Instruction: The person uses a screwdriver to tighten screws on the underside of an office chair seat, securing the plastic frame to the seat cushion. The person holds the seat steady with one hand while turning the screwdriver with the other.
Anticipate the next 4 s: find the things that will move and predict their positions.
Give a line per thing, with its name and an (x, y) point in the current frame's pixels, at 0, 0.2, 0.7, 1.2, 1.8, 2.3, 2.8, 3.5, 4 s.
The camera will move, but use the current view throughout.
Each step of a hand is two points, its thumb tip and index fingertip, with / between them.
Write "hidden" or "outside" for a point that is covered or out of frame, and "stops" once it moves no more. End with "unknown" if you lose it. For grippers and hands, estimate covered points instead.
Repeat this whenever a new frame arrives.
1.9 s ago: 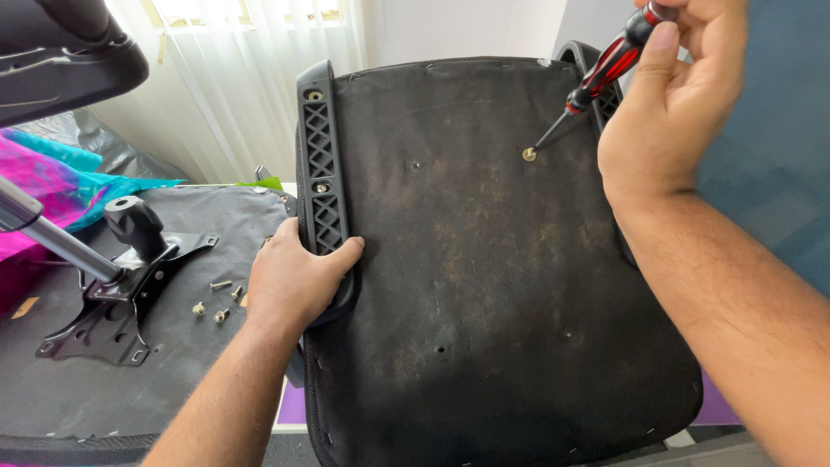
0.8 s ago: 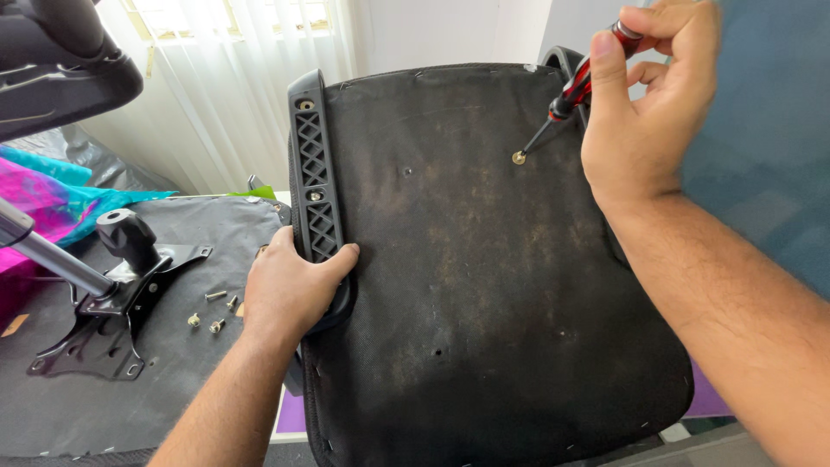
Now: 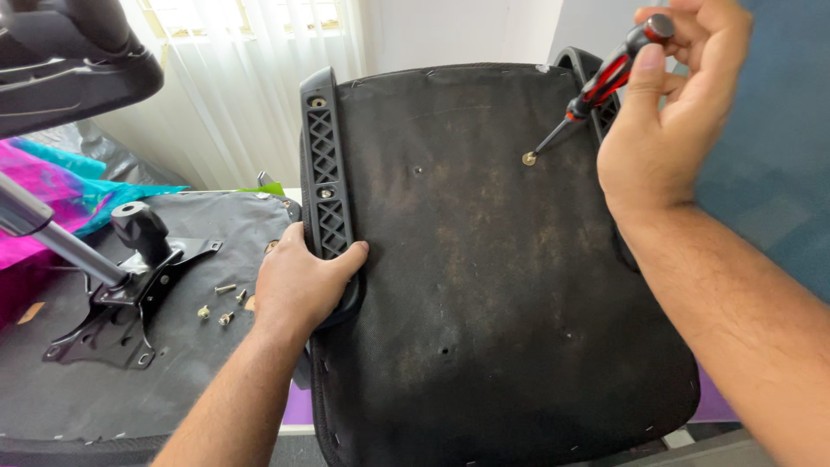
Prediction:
right hand: (646, 47)/(661, 16) (632, 46)/(654, 30) (654, 48)/(664, 27) (645, 43)/(655, 25) (653, 45)/(650, 30) (641, 47)/(647, 28) (634, 47)/(648, 33) (644, 39)/(657, 20) (645, 29)/(640, 14)

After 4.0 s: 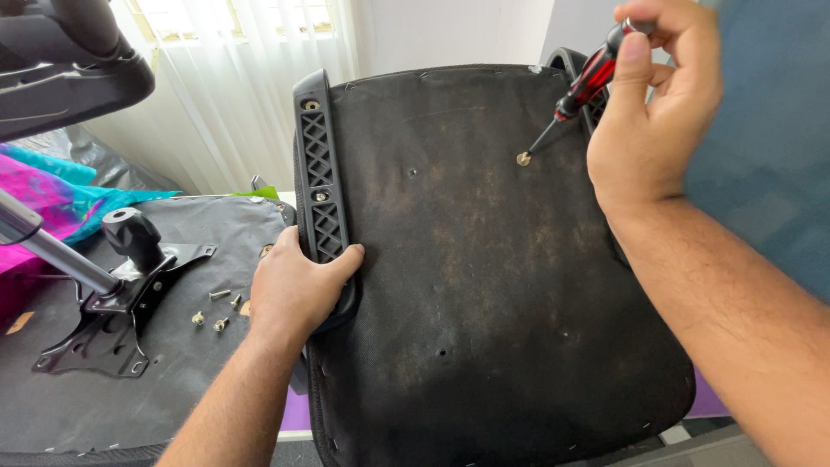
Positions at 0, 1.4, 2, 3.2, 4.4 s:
right hand: (632, 34)/(627, 19) (632, 44)/(631, 9) (630, 59)/(641, 35) (642, 57)/(643, 32) (634, 40)/(655, 17)

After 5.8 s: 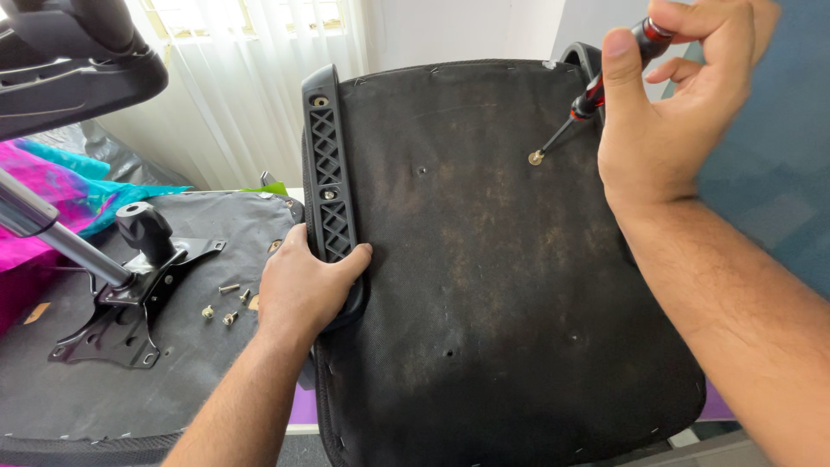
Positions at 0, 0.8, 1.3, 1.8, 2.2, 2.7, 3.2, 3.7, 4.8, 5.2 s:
right hand: (621, 32)/(651, 33) (651, 32)/(661, 25) (634, 33)/(651, 33) (635, 34)/(655, 21) (653, 33)/(667, 11) (632, 27)/(658, 1) (638, 42)/(655, 29) (648, 25)/(665, 8) (641, 39)/(646, 28) (656, 37)/(651, 29)

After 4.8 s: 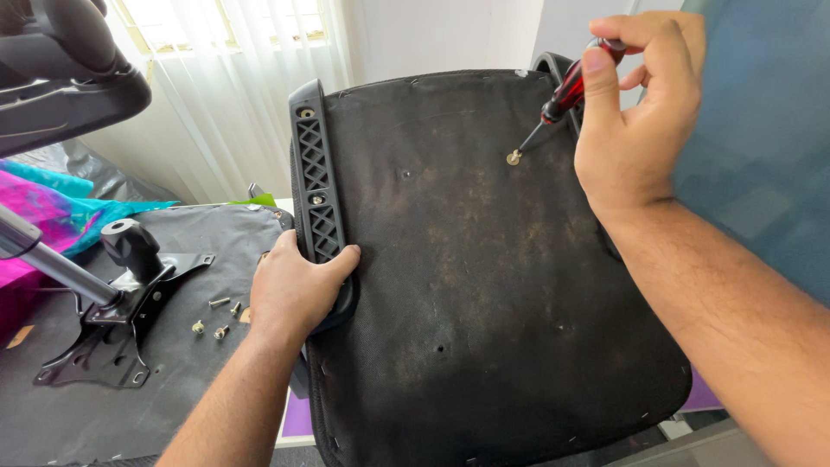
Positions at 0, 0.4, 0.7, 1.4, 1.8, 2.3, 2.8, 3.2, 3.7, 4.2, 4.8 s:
right hand: (598, 47)/(602, 36) (611, 44)/(607, 37) (607, 39)/(614, 20) (619, 42)/(621, 16) (593, 34)/(608, 25) (600, 33)/(615, 30) (590, 38)/(632, 47) (629, 47)/(633, 26) (633, 45)/(626, 26) (612, 47)/(632, 21) (603, 42)/(637, 12)

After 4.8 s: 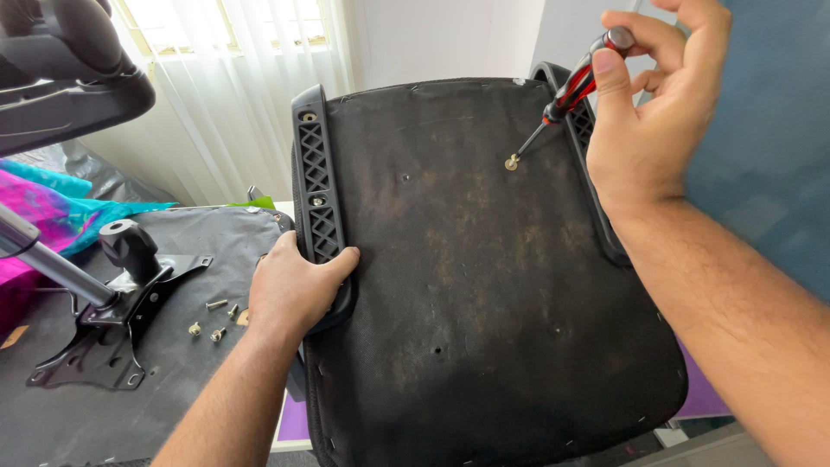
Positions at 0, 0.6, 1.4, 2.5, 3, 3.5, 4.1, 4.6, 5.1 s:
right hand: (600, 50)/(632, 22) (621, 45)/(617, 23) (586, 46)/(600, 42) (600, 58)/(625, 40) (606, 68)/(627, 51) (621, 62)/(624, 44) (628, 51)/(631, 28) (613, 57)/(628, 26) (628, 55)/(628, 29)

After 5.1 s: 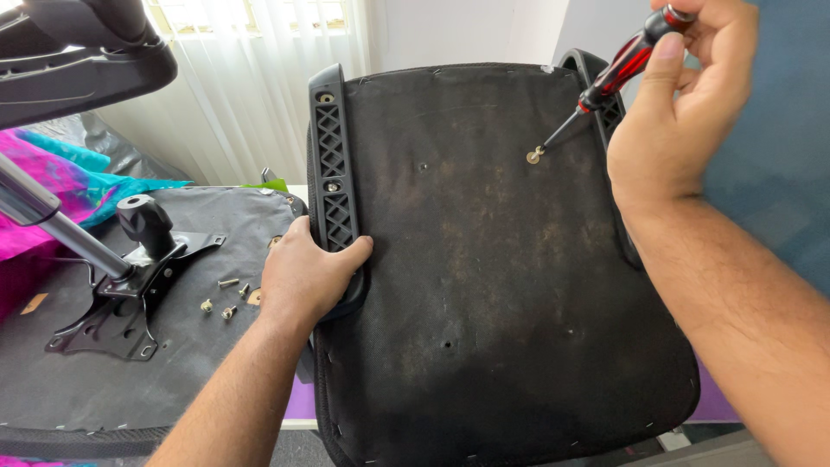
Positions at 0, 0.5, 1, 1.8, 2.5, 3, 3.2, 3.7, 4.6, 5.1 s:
right hand: (667, 42)/(671, 13) (637, 38)/(667, 19) (637, 38)/(657, 16) (652, 29)/(661, 15) (654, 29)/(657, 8) (662, 34)/(651, 12) (637, 22)/(650, 18) (652, 30)/(651, 11) (657, 39)/(671, 10) (632, 22)/(663, 16)

